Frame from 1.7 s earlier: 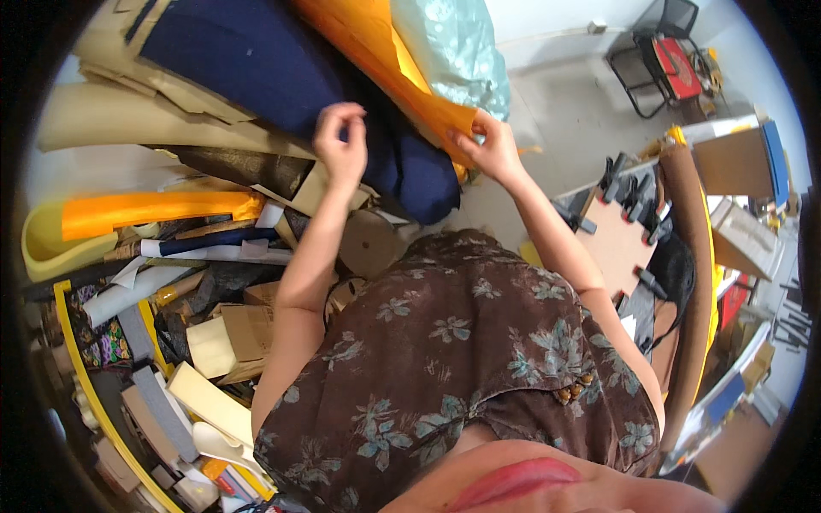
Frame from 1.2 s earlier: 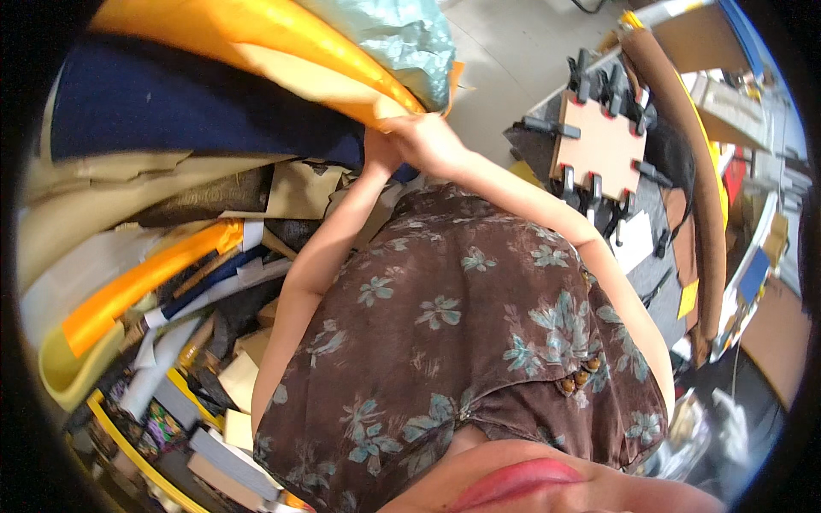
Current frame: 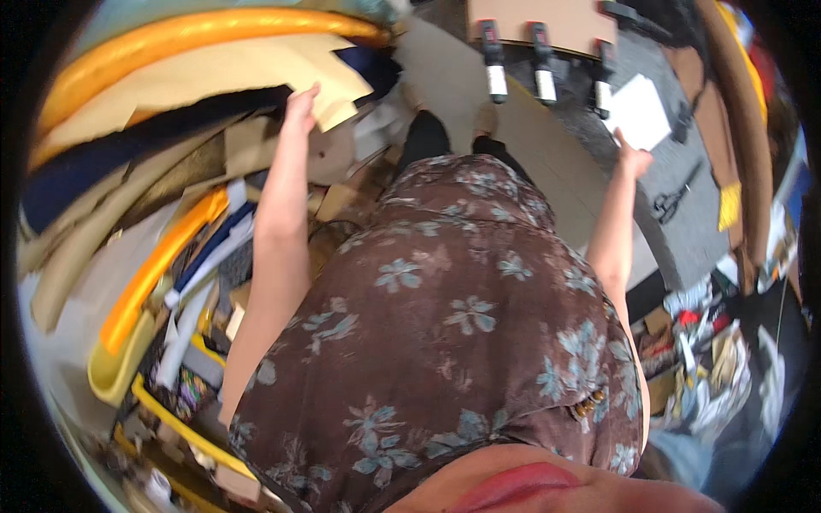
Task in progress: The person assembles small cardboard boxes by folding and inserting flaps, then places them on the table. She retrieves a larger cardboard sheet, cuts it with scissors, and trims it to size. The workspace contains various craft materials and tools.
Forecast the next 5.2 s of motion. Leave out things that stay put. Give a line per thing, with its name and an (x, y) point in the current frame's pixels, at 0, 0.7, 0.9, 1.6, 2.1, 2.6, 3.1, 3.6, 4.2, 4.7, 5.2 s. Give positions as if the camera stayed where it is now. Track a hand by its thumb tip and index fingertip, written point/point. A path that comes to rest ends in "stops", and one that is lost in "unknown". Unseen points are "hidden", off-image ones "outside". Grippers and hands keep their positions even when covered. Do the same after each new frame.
orange satin fabric roll with pale backing: (192, 64) (176, 93) (178, 92) (164, 93) (164, 87) (161, 90) (166, 70) (205, 52) (154, 95) (163, 100) (223, 110)
white rectangular card: (639, 115) (671, 127) (676, 121) (312, 86) (314, 84) (312, 89) (313, 85) (293, 103) (273, 130) (269, 137) (258, 142)
large black scissors: (675, 198) (675, 198) (675, 198) (675, 198) (675, 198) (675, 198) (675, 198) (690, 187) (679, 196) (496, 177) (328, 107)
left hand: (320, 85)/(319, 83) (303, 119)/(307, 116) (300, 118)/(307, 115) (302, 115)/(313, 110) (312, 120)/(313, 116) (313, 120)/(312, 117) (305, 118)/(301, 116) (283, 125)/(280, 125) (265, 150)/(263, 149) (264, 158)/(261, 156) (248, 166)/(243, 166)
right hand: (616, 131)/(634, 150) (653, 150)/(656, 160) (672, 152)/(669, 159) (348, 99)/(349, 104) (340, 100)/(341, 104) (338, 102)/(340, 104) (336, 105)/(347, 106) (663, 192)/(676, 195) (661, 205)/(670, 214) (490, 194)/(505, 164) (362, 116)/(356, 114)

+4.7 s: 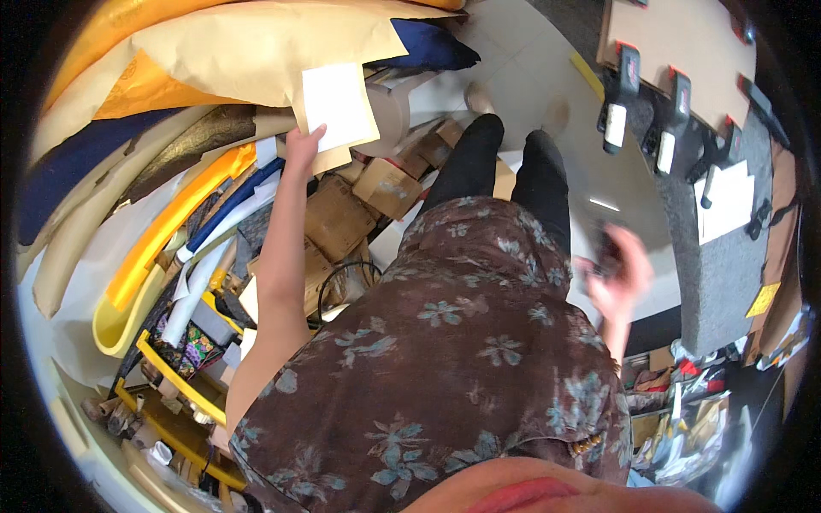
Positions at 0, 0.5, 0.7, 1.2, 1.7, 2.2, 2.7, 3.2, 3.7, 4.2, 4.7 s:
orange satin fabric roll with pale backing: (205, 45) (281, 64) (357, 43) (361, 47) (373, 36) (382, 38) (386, 38) (385, 37) (384, 37) (375, 38) (371, 32)
white rectangular card: (336, 105) (320, 111) (315, 111) (321, 112) (326, 103) (324, 104) (325, 102) (324, 102) (323, 101) (321, 112) (318, 111)
large black scissors: (605, 254) (412, 83) (397, 82) (377, 107) (373, 102) (369, 105) (370, 103) (370, 101) (368, 98) (385, 64) (382, 62)
left hand: (324, 125)/(319, 120) (306, 134)/(298, 131) (302, 136)/(289, 127) (307, 128)/(298, 117) (307, 124)/(292, 116) (312, 126)/(299, 118) (314, 126)/(302, 117) unknown
right hand: (584, 253)/(608, 227) (445, 98)/(437, 93) (427, 103)/(413, 96) (390, 126)/(381, 126) (382, 128)/(376, 128) (366, 133)/(359, 138) (364, 122)/(352, 129) (363, 119)/(350, 128) (364, 120)/(360, 128) (409, 73)/(396, 67) (409, 68)/(393, 64)

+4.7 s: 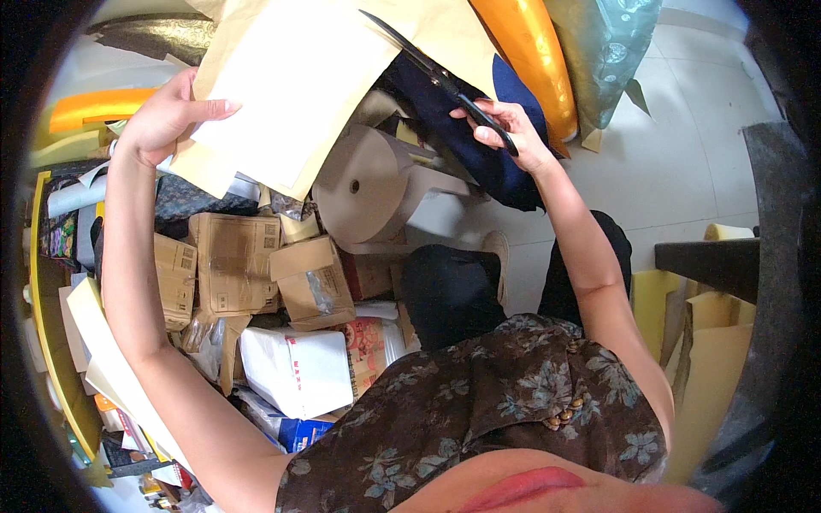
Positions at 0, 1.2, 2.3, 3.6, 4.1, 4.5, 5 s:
orange satin fabric roll with pale backing: (462, 32) (454, 17) (453, 7) outside outside outside outside
white rectangular card: (289, 92) (278, 86) (286, 76) (311, 88) (347, 64) (386, 65) (413, 75)
large black scissors: (440, 80) (424, 64) (416, 49) outside (372, 92) (235, 207) (214, 89)
left hand: (238, 106)/(240, 85) (238, 110)/(246, 88) (240, 116)/(248, 95) (262, 112)/(277, 88) (328, 83)/(337, 81) (321, 103)/(316, 113) (343, 109)/(331, 120)
right hand: (473, 134)/(456, 118) (456, 124)/(441, 110) (437, 102)/(424, 90) (542, 52)/(537, 27) (419, 224)/(364, 215) (213, 366)/(207, 343) (156, 210)/(164, 215)

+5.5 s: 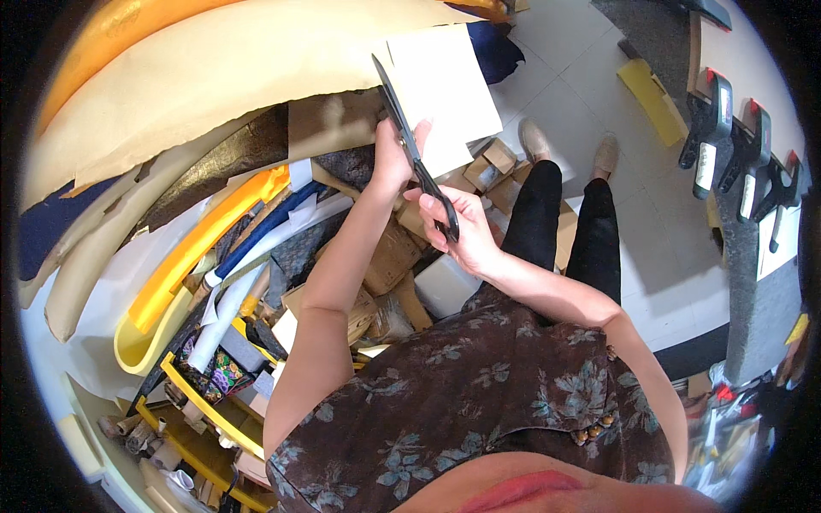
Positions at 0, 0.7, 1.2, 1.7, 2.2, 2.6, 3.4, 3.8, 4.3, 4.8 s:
orange satin fabric roll with pale backing: (212, 64) (200, 66) (196, 61) (195, 60) (203, 35) (201, 35) (200, 36) (199, 32) (196, 47) (198, 37)
large black scissors: (408, 141) (411, 153) (409, 150) (405, 136) (403, 134) (406, 136) (401, 119) (399, 109) (411, 137) (409, 136)
right hand: (426, 198)/(411, 201) (436, 203)/(413, 206) (433, 200)/(412, 204) (423, 180)/(423, 199) (423, 183)/(421, 200) (424, 183)/(419, 200) (428, 154)/(400, 169) (424, 148)/(404, 163) (431, 181)/(411, 189) (430, 185)/(418, 196)

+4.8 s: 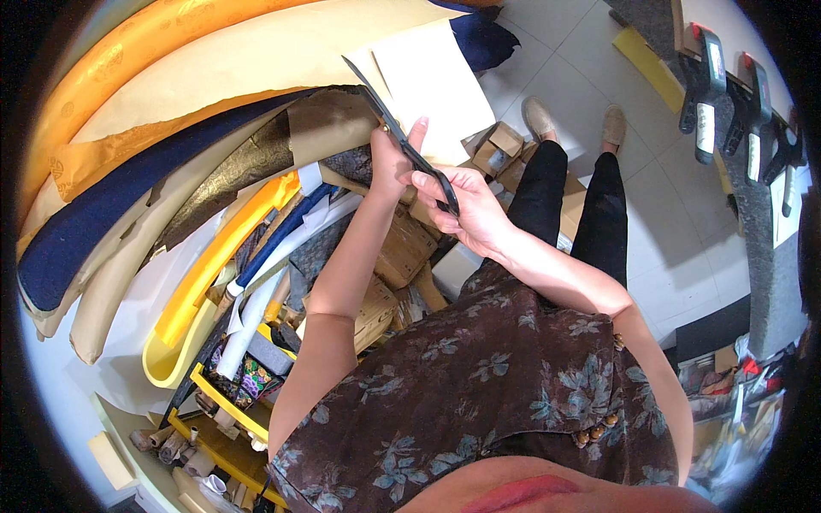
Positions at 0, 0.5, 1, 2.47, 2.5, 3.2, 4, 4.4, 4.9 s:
orange satin fabric roll with pale backing: (190, 62) (191, 61) (199, 73) (199, 73) (199, 73) (199, 73) (180, 69) (240, 83) (247, 99)
white rectangular card: (431, 82) (431, 82) (466, 103) (694, 124) stops
white rectangular card: hidden hidden hidden (606, 42) (599, 44) (578, 67) (226, 89) (165, 88) (146, 176)
large black scissors: (395, 132) (399, 132) (502, 163) (674, 184) (670, 182) (714, 104) outside outside (184, 83)
small pale yellow fabric piece: (421, 92) (420, 91) (450, 115) (683, 123) stops
left hand: (426, 121)/(422, 121) (427, 121)/(424, 121) (453, 133)/(452, 128) (617, 69)/(592, 31) (598, 59)/(568, 21) (562, 71)/(536, 42) (120, 107)/(113, 110) (170, 173)/(167, 173) (192, 196)/(193, 193)
right hand: (421, 177)/(412, 189) (424, 177)/(423, 193) (562, 206)/(507, 221) (649, 220)/(643, 201) (644, 215)/(639, 198) (647, 109)/(670, 111) (292, 73)/(304, 60) (211, 51)/(219, 29) (197, 99)/(196, 89)

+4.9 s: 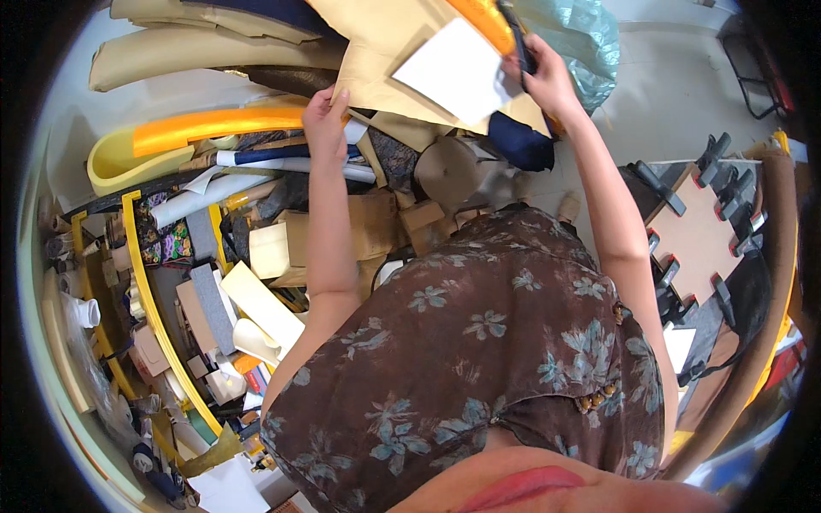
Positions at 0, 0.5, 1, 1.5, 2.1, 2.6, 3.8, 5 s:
orange satin fabric roll with pale backing: (404, 38) (456, 55) (417, 36) outside outside (359, 0) outside (386, 19)
white rectangular card: (458, 71) (403, 63) (424, 65) (409, 63) (451, 83) (457, 94) (427, 98) (480, 81)
large black scissors: (516, 36) (431, 18) (522, 52) (504, 75) (470, 105) (486, 107) (476, 27) (491, 74)
left hand: (344, 90)/(344, 87) (363, 89)/(357, 83) (357, 86)/(352, 91) (337, 82)/(323, 87) (352, 84)/(338, 90) (361, 95)/(352, 99) outside (394, 102)/(383, 78)
right hand: (506, 63)/(514, 55) (430, 43)/(435, 34) (507, 57)/(509, 44) (489, 122)/(500, 118) (433, 106)/(430, 119) (435, 111)/(442, 117) (450, 64)/(468, 64) (440, 90)/(456, 94)

